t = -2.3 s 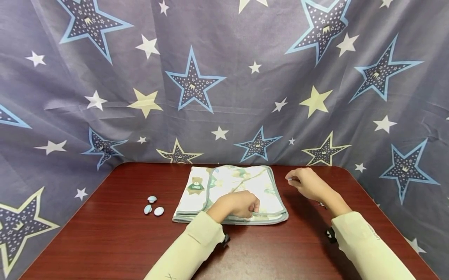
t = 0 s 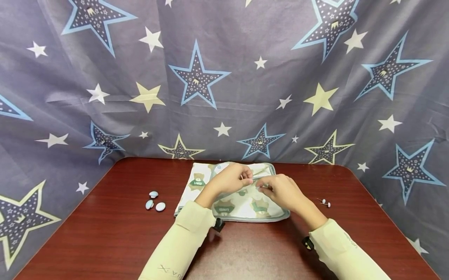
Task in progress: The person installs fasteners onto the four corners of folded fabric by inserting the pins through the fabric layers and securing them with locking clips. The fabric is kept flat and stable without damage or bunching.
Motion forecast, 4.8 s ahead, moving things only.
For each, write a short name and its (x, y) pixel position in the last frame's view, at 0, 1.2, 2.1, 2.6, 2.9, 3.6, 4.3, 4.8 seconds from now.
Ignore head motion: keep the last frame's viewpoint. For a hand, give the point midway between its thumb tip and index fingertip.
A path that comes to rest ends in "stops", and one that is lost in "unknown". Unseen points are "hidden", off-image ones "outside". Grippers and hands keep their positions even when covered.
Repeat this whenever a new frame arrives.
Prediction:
left hand: (246, 181) (245, 179) (245, 179) (244, 178) (240, 174) (200, 185) (158, 190) (149, 196)
right hand: (252, 188) (250, 181) (249, 175) (248, 178) stops

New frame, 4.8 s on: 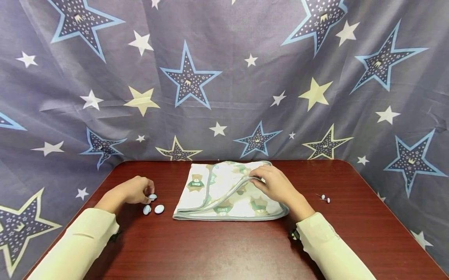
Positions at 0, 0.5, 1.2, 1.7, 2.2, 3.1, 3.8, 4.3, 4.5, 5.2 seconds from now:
light blue round locking clip: (152, 197) (157, 193) (165, 177) (189, 170) (215, 163) (242, 166) (246, 168) (247, 169) stops
left hand: (146, 199) (154, 194) (162, 176) (183, 165) (211, 162) (236, 164) (241, 167) (240, 168) stops

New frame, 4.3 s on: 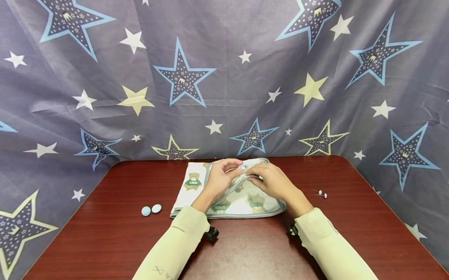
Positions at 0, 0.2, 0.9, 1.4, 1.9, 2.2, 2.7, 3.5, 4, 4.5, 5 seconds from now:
light blue round locking clip: (243, 166) (243, 167) (244, 169) (243, 171) (245, 174) (246, 174) (244, 171) (216, 162) (217, 166) hidden hidden
left hand: (237, 166) (237, 167) (238, 169) (234, 170) (239, 179) (240, 177) (235, 170) (208, 161) (209, 166) (201, 162) (212, 169)
right hand: (242, 177) (242, 176) (243, 175) (243, 176) (243, 177) (244, 176) (250, 171) (268, 170) (291, 181) (297, 184) (297, 187)

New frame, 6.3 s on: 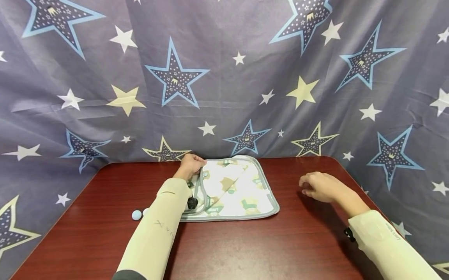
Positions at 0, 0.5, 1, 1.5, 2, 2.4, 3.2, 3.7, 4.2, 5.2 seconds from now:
folded bear-print fabric: (227, 190) (224, 189) (224, 189) (224, 189) (224, 189) (219, 189) (218, 185) (225, 203) (223, 201) (220, 199)
white-headed fastener pin: (312, 193) (312, 193) (311, 193) hidden hidden hidden hidden hidden (263, 178) (243, 186)
left hand: (201, 162) (203, 155) (226, 177) (233, 213) (239, 219) (238, 215) (239, 204) (235, 189) (233, 183) (230, 177)
right hand: (295, 189) (304, 190) (305, 191) (301, 194) (297, 191) (293, 189) (275, 185) (265, 178) (258, 179) (239, 186)

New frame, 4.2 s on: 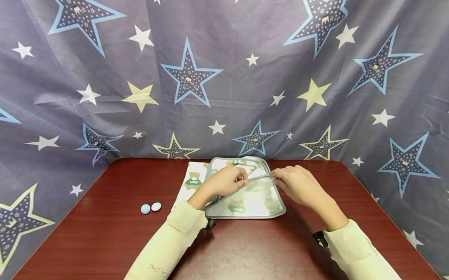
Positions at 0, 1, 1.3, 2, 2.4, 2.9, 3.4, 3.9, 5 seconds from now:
white-headed fastener pin: (272, 178) (252, 185) (251, 183) hidden hidden hidden hidden hidden hidden
left hand: (241, 182) (239, 176) (239, 176) (239, 176) (239, 177) (239, 177) (239, 178) (239, 178) (191, 192)
right hand: (266, 179) (247, 185) (245, 183) (243, 179) (244, 176) (244, 173) (242, 176) (242, 177) (241, 182)

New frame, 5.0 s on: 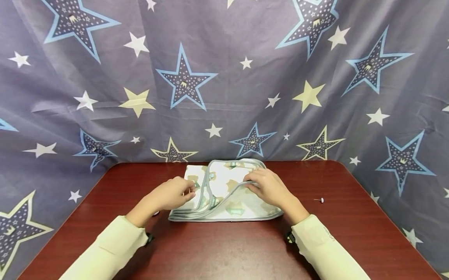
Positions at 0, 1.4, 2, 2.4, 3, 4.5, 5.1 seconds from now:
pale blue-white round locking clip: hidden (156, 209) (160, 205) (162, 203) (176, 188) (233, 173) (238, 175)
left hand: (189, 195) (155, 209) (158, 206) (163, 206) (176, 187) (228, 171) (232, 171)

